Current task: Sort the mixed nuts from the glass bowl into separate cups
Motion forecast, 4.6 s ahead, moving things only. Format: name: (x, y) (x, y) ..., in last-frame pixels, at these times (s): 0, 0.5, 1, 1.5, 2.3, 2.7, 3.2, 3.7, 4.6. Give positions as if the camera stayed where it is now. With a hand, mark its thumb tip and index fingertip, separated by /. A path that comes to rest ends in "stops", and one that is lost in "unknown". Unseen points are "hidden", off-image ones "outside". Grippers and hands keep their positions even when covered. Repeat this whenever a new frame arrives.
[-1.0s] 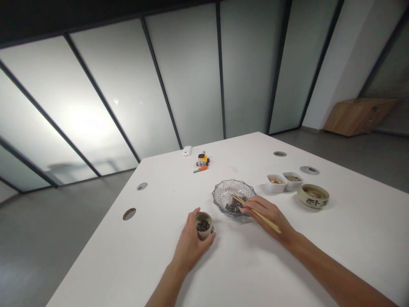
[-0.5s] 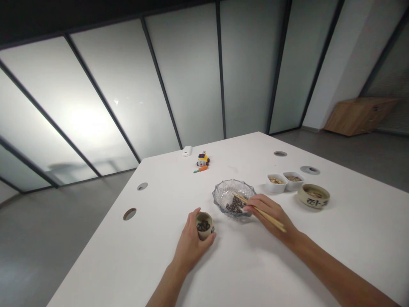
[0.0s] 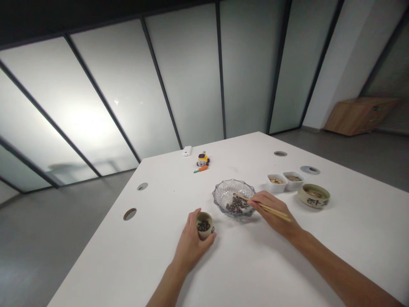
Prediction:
pair of wooden chopsticks: (261, 206) (263, 205) (262, 205) (261, 206) (267, 205) (266, 211) (258, 207) (258, 208) (252, 212)
right hand: (251, 202)/(250, 206) (253, 201)/(251, 206) (253, 201)/(250, 205) (252, 202)/(251, 206) (255, 200)/(253, 202) (248, 205)/(248, 210) (248, 204)/(247, 207) (248, 204)/(248, 209) (241, 209)/(241, 211)

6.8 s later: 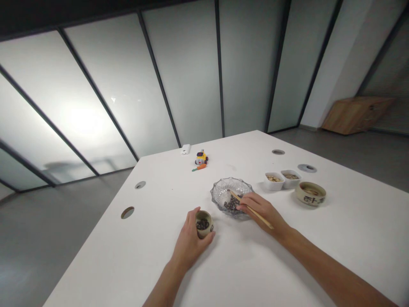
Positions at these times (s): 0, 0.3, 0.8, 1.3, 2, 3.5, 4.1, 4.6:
pair of wooden chopsticks: (251, 210) (250, 209) (255, 206) (259, 204) (262, 204) (259, 207) (262, 209) (257, 208)
right hand: (240, 207)/(239, 208) (240, 207)/(240, 209) (244, 203)/(243, 206) (249, 198)/(250, 204) (251, 198)/(251, 203) (246, 204)/(249, 210) (249, 202)/(247, 208) (244, 204)/(246, 207)

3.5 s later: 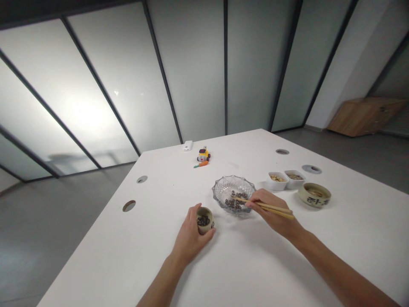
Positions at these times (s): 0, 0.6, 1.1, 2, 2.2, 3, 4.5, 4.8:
pair of wooden chopsticks: (261, 206) (265, 208) (259, 207) (260, 213) (266, 207) (255, 211) (257, 212) (253, 215)
right hand: (248, 203)/(250, 208) (251, 201)/(249, 206) (246, 202)/(248, 206) (249, 203)/(247, 209) (249, 201)/(249, 206) (242, 208)/(242, 211) (243, 209)/(244, 212) (241, 212)/(242, 216)

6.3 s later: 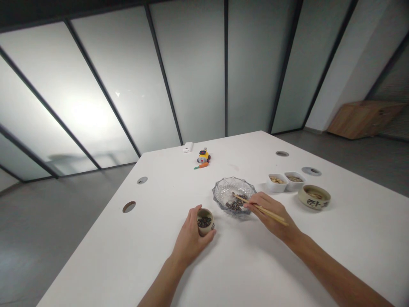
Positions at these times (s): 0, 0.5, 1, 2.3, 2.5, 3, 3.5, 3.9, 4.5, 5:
pair of wooden chopsticks: (259, 208) (260, 208) (262, 208) (267, 203) (266, 204) (262, 214) (266, 203) (267, 204) (273, 201) (269, 201)
right hand: (248, 205)/(247, 209) (249, 205)/(248, 209) (251, 203)/(249, 207) (255, 199)/(255, 205) (254, 200)/(254, 205) (251, 203)/(249, 210) (253, 199)/(257, 204) (255, 199)/(255, 204) (256, 196)/(257, 200) (256, 197)/(256, 199)

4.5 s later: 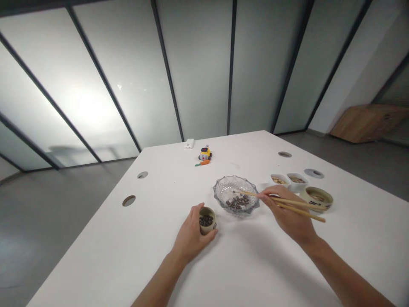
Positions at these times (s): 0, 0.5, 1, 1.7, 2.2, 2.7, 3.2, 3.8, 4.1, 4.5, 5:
pair of wooden chopsticks: (275, 201) (271, 201) (265, 201) (268, 201) (270, 200) (267, 205) (262, 215) (259, 205) (263, 206) stops
right hand: (259, 195)/(260, 199) (258, 196)/(257, 199) (254, 198)/(255, 202) (255, 196)/(257, 201) (258, 196)/(260, 200) (254, 202)/(255, 207) (252, 205)/(251, 210) (247, 202)/(250, 206) (250, 201)/(251, 205) (251, 202)/(252, 206) (253, 202)/(255, 206)

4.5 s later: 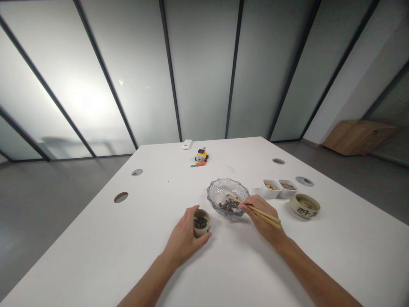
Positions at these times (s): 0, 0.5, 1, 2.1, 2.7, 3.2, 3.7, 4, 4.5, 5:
pair of wooden chopsticks: (253, 210) (255, 210) (253, 211) (252, 216) (257, 213) (259, 213) (258, 213) (266, 214) (254, 213) (254, 215)
right hand: (242, 205)/(243, 209) (244, 205)/(246, 210) (243, 207)/(243, 210) (240, 212)/(242, 218) (244, 208)/(246, 213) (245, 208)/(247, 214) (246, 207)/(244, 213) (249, 205)/(247, 211) (242, 209)/(245, 214) (242, 211)/(242, 214)

